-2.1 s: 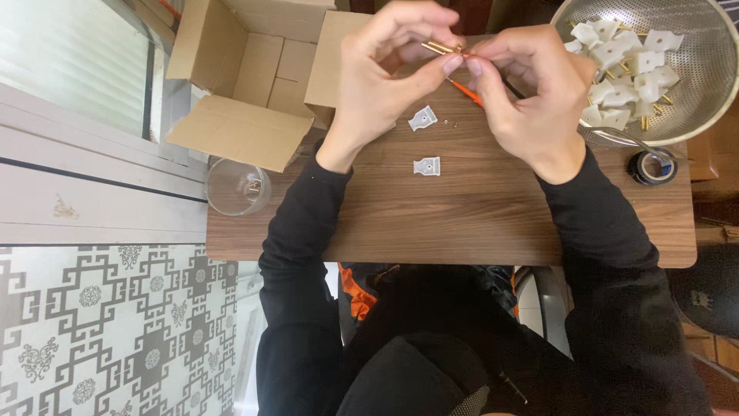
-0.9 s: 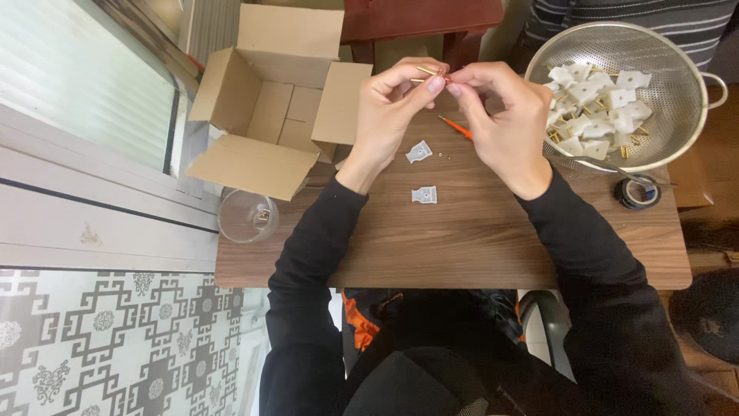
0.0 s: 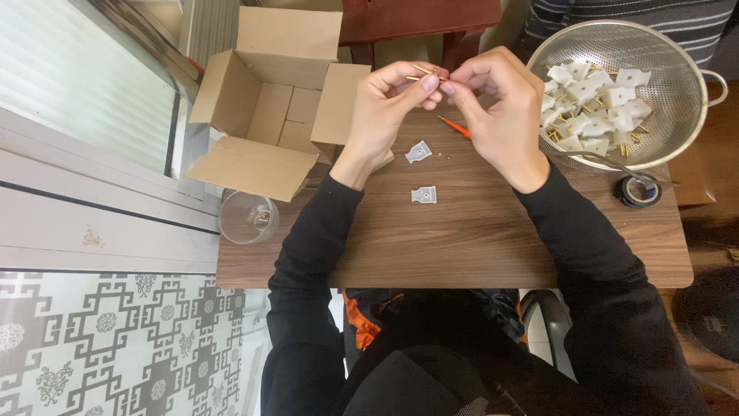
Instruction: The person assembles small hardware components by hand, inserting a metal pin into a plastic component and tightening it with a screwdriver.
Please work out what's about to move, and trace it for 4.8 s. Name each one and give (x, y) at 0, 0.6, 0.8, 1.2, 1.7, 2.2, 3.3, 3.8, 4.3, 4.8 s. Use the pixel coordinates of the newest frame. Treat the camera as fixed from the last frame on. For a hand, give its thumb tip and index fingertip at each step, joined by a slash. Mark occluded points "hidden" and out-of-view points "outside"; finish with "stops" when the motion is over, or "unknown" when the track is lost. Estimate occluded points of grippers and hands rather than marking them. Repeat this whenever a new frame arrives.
brass plug pins: (423, 74) (421, 73) (420, 74) (422, 76) (426, 82) (429, 87) (435, 85) (438, 85) (437, 89) (428, 140)
dark electrical cable: (575, 154) (578, 154) (580, 154) (587, 153) (589, 150) (596, 149) (601, 150) (597, 149) (598, 148) (573, 144)
left hand: (436, 80)/(440, 80) (435, 81)/(437, 81) (436, 84)/(437, 80) (433, 83)/(434, 80) (440, 92)/(439, 88) (440, 95)/(440, 92) (444, 97)/(443, 96) (444, 95)/(445, 94) (443, 101)/(445, 99) (435, 148)/(436, 144)
right hand: (443, 78)/(457, 79) (443, 81)/(456, 77) (438, 86)/(449, 80) (448, 79)/(451, 79) (447, 78)/(444, 77) (449, 81)/(449, 81) (451, 84)/(450, 86) (455, 84)/(458, 85) (451, 92)/(453, 90) (440, 143)/(443, 140)

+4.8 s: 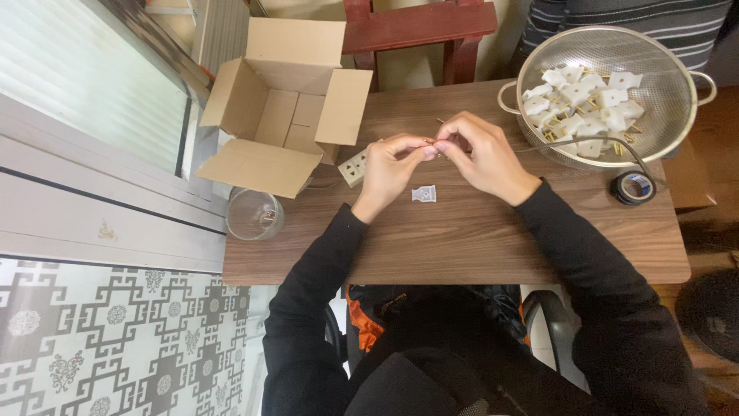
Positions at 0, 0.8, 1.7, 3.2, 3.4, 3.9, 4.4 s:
orange screwdriver: (470, 137) (470, 137) (470, 137) (459, 98) (482, 74) (471, 107) (468, 117)
brass plug pins: (427, 141) (428, 143) (412, 131) (402, 131) (402, 130) stops
dark electrical cable: (566, 142) (566, 145) (544, 150) (491, 156) (490, 153) (475, 150) (481, 152)
left hand: (434, 149)/(435, 145) (434, 152)/(435, 149) (414, 136)/(417, 135) (407, 135)/(408, 131) stops
right hand: (439, 143)/(441, 140) (440, 145)/(439, 145) (481, 81)/(475, 82) (469, 111)/(475, 108) (484, 85)/(484, 86) (462, 113)/(466, 108) (464, 112)/(467, 116)

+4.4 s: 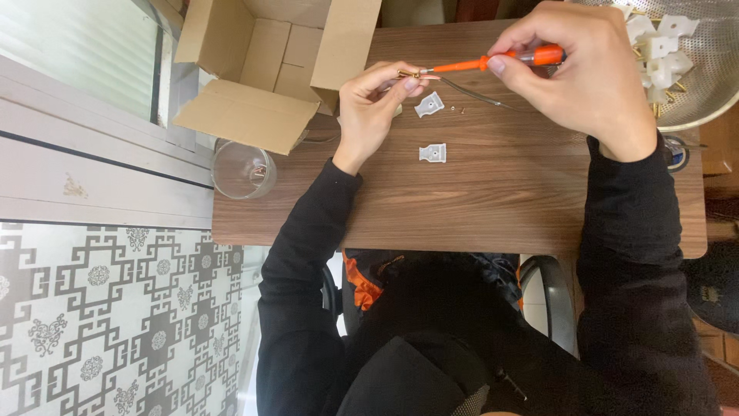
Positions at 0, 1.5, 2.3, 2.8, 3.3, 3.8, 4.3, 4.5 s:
orange screwdriver: (497, 61) (489, 53) (489, 59) (488, 55) (490, 50) (484, 56) (480, 56) (483, 50)
right hand: (495, 55)/(499, 60) (488, 63)/(486, 50) (493, 63)/(505, 49) (489, 60)/(505, 45) (488, 59)/(507, 36) (492, 51)/(506, 39) (485, 48)/(505, 42) (494, 56)/(509, 33)

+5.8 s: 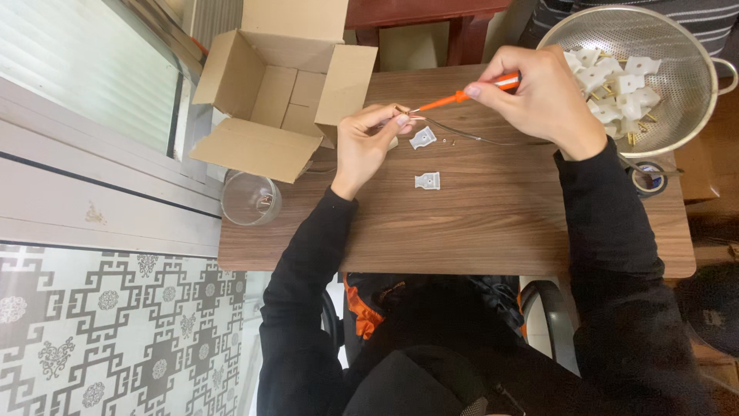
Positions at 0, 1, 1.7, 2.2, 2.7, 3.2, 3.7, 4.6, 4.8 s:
dark electrical cable: (497, 142) (490, 141) (489, 140) (493, 145) (497, 146) (484, 140) stops
right hand: (467, 85)/(486, 92) (471, 88)/(482, 72) (466, 90)/(477, 87) (465, 99)/(475, 84) (464, 91)/(482, 92) (455, 97)/(470, 84) (457, 102)/(460, 92) stops

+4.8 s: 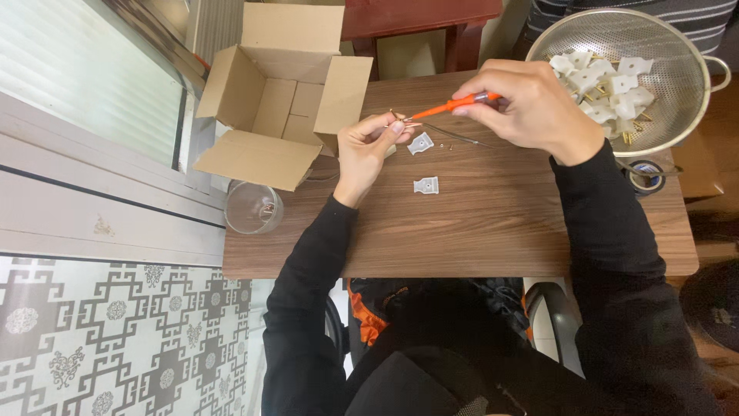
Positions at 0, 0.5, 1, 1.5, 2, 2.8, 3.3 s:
orange screwdriver: (457, 103) (458, 103) (467, 81) (466, 106) (472, 112) (477, 116) (477, 116)
brass plug pins: (397, 116) (396, 115) (392, 115) (399, 155) hidden hidden hidden
dark electrical cable: (478, 142) (477, 141) (472, 142) (487, 175) (491, 175) (550, 164) (493, 175)
left hand: (402, 125)/(405, 121) (401, 123)/(404, 121) (398, 124)/(400, 119) (416, 153)/(414, 142) (416, 152)/(417, 138) (410, 166)/(416, 155) (412, 163)/(410, 158)
right hand: (453, 110)/(457, 100) (451, 107)/(458, 101) (468, 83)/(469, 71) (464, 114)/(468, 107) (478, 126)/(484, 116) (425, 160)/(428, 150) (497, 125)/(492, 119)

